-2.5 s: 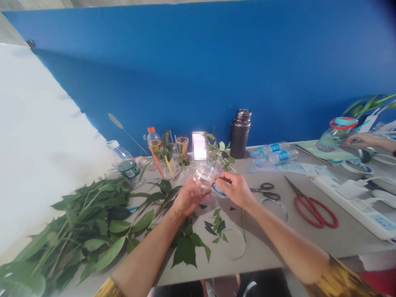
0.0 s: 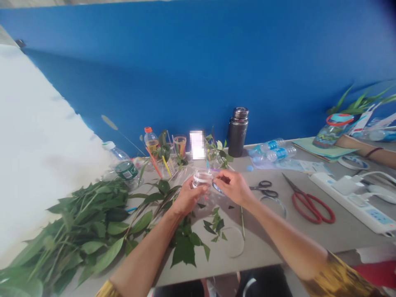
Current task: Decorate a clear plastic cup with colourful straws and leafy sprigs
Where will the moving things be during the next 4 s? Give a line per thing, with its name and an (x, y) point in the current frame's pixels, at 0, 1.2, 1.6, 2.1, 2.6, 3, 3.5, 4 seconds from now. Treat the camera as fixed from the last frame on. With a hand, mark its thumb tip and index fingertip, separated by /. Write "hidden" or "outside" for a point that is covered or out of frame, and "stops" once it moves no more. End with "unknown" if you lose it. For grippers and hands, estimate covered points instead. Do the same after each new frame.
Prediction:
clear plastic cup: (202, 181) (198, 180) (196, 179) (200, 180) (197, 177) (196, 176) (201, 180) (200, 178)
white tape roll with blue printed core: (219, 187) hidden hidden (208, 199) (207, 211) stops
left hand: (208, 188)/(208, 179) (204, 182)/(198, 171) (204, 183)/(196, 171) (207, 184)/(201, 170) (205, 183)/(198, 168) stops
right hand: (214, 181)/(215, 184) (213, 186)/(213, 190) (211, 192)/(209, 194) (212, 188)/(211, 193) (225, 180)/(220, 182) (264, 181)/(264, 186) (268, 188)/(263, 187) (263, 190)/(256, 182)

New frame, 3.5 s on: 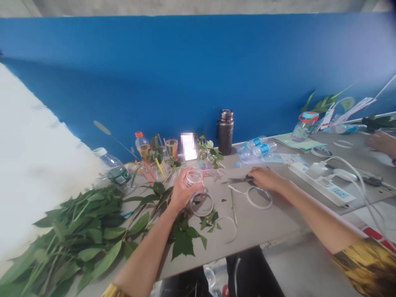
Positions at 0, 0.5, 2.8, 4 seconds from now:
clear plastic cup: (194, 178) (194, 177) (204, 198) (208, 187)
white tape roll with blue printed core: (202, 204) (201, 204) (209, 205) (218, 187)
left hand: (201, 183)/(193, 168) (200, 184)/(190, 167) (202, 200)/(209, 195) (205, 192)/(213, 184)
right hand: (255, 180)/(251, 181) (250, 182)/(245, 176) (240, 177)/(244, 180) (218, 173)/(218, 179)

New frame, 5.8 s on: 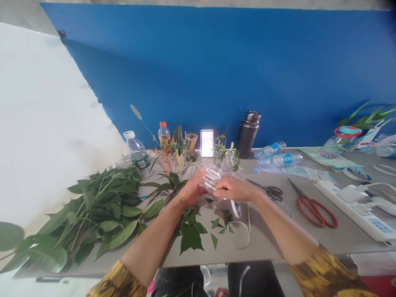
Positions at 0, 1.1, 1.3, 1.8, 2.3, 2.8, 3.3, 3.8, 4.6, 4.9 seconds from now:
clear plastic cup: (211, 179) (213, 172) (212, 172) (212, 171) (209, 168) (205, 166) (208, 168) (201, 165) (208, 167) (210, 167)
white tape roll with blue printed core: (235, 207) (234, 199) (229, 194) (222, 197) (219, 189) (215, 189) (221, 184) (223, 186) (224, 185) (224, 183)
left hand: (207, 170)/(214, 176) (210, 176)/(213, 170) (209, 175)/(212, 170) (204, 172)/(211, 171) (200, 169)/(208, 167) (198, 166)/(206, 166) (201, 167)/(208, 168) (200, 167)/(199, 168) (202, 169)/(208, 169) (204, 167)/(210, 165)
right hand: (214, 193)/(225, 200) (219, 188)/(222, 194) (220, 186)/(223, 193) (219, 180)/(222, 189) (216, 176)/(221, 176) (211, 177)/(213, 176) (215, 176)/(214, 180) (216, 178)/(218, 183) (215, 176)/(217, 181) (215, 177)/(217, 179)

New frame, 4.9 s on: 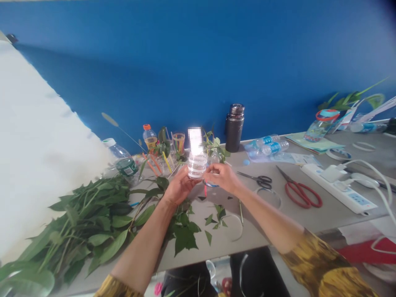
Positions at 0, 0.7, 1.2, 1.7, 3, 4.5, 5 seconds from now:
left hand: (191, 167)/(198, 164) (195, 171)/(198, 167) (192, 171)/(197, 169) (190, 171)/(199, 169) (191, 172)/(197, 168) (199, 178)/(198, 165) (201, 178)/(199, 166)

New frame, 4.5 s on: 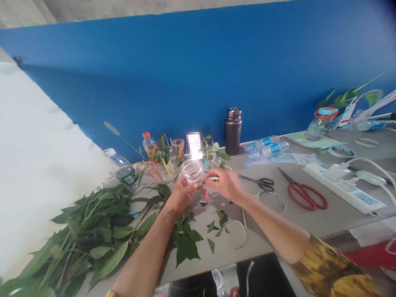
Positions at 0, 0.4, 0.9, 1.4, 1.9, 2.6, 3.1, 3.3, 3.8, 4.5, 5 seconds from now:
clear plastic cup: (193, 172) (194, 172) (192, 176) (194, 177) (195, 177) (195, 176) (197, 177) (198, 176) (201, 176) (208, 179) (209, 180)
white tape roll with blue printed core: (213, 180) (211, 183) (211, 200) (215, 202) (218, 207) (223, 208) (222, 214) stops
black-handled scissors: (259, 182) (259, 182) (259, 182) (259, 182) (259, 182) (259, 182) (259, 182) (258, 182) (252, 189) (228, 188) (224, 192)
left hand: (199, 184)/(198, 170) (202, 184)/(199, 171) (202, 184)/(197, 174) (204, 189)/(200, 171) (204, 187)/(198, 171) (204, 186)/(195, 170) (204, 187)/(197, 172) (202, 187)/(198, 173) (198, 187)/(197, 169) (207, 191)/(206, 171) (205, 190)/(205, 171)
right hand: (205, 181)/(207, 180) (205, 183)/(206, 185) (203, 199)/(207, 198) (206, 189)/(208, 190) (208, 194)/(208, 198) (214, 196)/(214, 200) (268, 182)/(266, 182) (267, 184)/(266, 184) (262, 195)/(255, 185) (235, 192)/(238, 190) (231, 193)/(240, 194)

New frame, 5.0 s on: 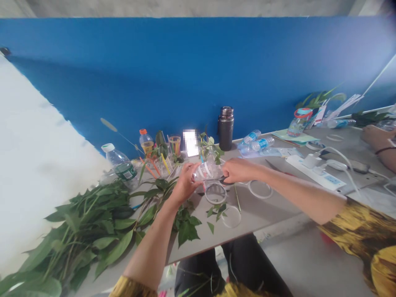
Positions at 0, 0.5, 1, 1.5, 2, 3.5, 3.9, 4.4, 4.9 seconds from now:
clear plastic cup: (206, 172) (195, 165) (200, 170) (214, 184) (216, 189) (225, 200) (225, 204) (227, 202) (199, 166)
white tape roll with blue printed core: (215, 193) (215, 193) (215, 193) (215, 193) hidden (220, 172) (221, 174) (225, 172) (241, 160)
black-handled scissors: (221, 178) (235, 179) (240, 180) (244, 178) (248, 173) (257, 172) stops
left hand: (203, 181)/(202, 164) (193, 170)/(195, 168) (194, 174)/(202, 173) (206, 191)/(212, 189) (205, 198)/(216, 192) (216, 211)/(224, 194) (218, 216)/(225, 197) (215, 215)/(225, 195) (192, 170)/(198, 167)
right hand: (226, 182)/(234, 182) (241, 184)/(244, 183) (244, 186)/(244, 188) (244, 185)/(246, 187) (245, 178)/(248, 181) (215, 180)/(222, 184) (216, 176)/(221, 178) (226, 167)/(230, 172) (238, 164)/(241, 166)

